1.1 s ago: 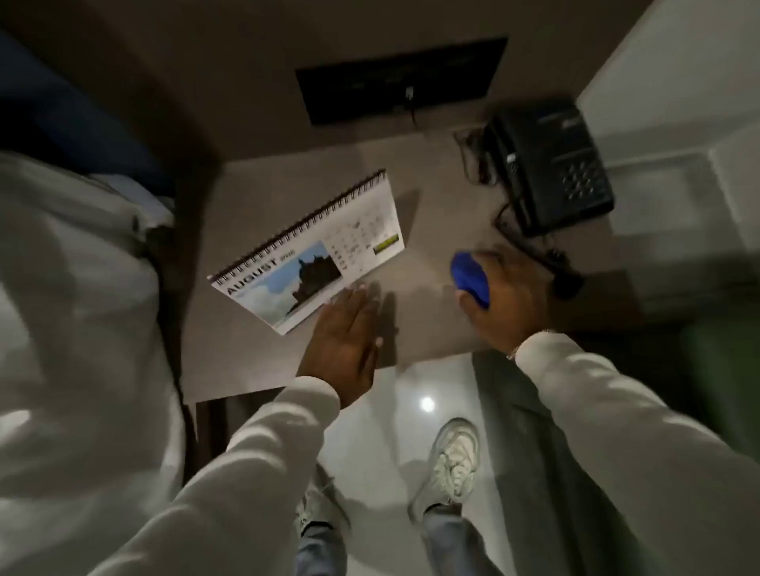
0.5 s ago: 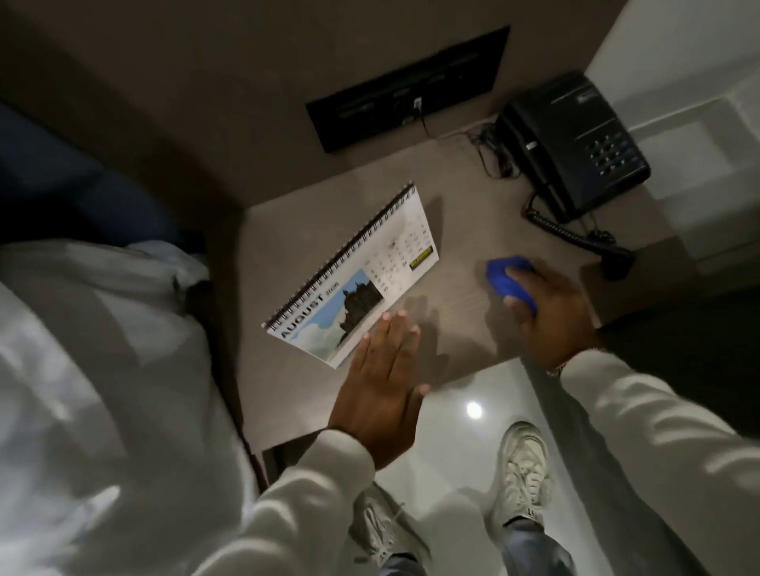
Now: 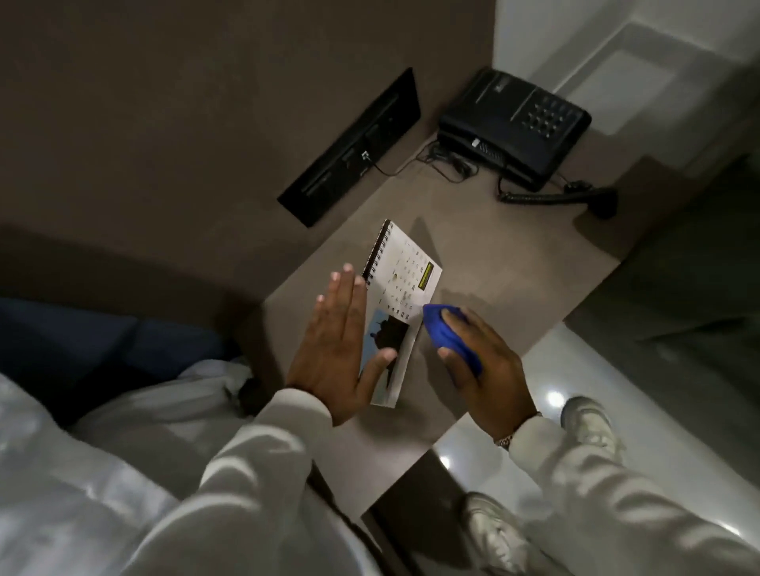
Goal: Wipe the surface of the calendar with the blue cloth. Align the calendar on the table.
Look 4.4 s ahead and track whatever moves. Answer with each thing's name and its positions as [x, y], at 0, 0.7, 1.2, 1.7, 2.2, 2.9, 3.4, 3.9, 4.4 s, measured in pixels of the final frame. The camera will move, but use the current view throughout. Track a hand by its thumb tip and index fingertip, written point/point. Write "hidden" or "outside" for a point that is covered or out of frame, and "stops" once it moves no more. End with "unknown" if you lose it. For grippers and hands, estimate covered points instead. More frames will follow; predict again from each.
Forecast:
blue cloth: [450, 334] [399, 319] [407, 286] [417, 268] [422, 265] [404, 277] [400, 320] [521, 250] [547, 246]
left hand: [391, 345]/[357, 278] [398, 339]/[368, 266] [395, 335]/[364, 267] [395, 339]/[366, 272] [395, 339]/[365, 273] [395, 342]/[368, 274] [397, 337]/[364, 272] [392, 334]/[358, 274] [282, 401]/[266, 396]
right hand: [445, 345]/[448, 315] [384, 339]/[397, 309] [393, 308]/[403, 279] [402, 288]/[415, 260] [405, 286]/[420, 259] [386, 307]/[399, 275] [387, 351]/[397, 316] [529, 283]/[508, 252] [423, 258]/[427, 219]

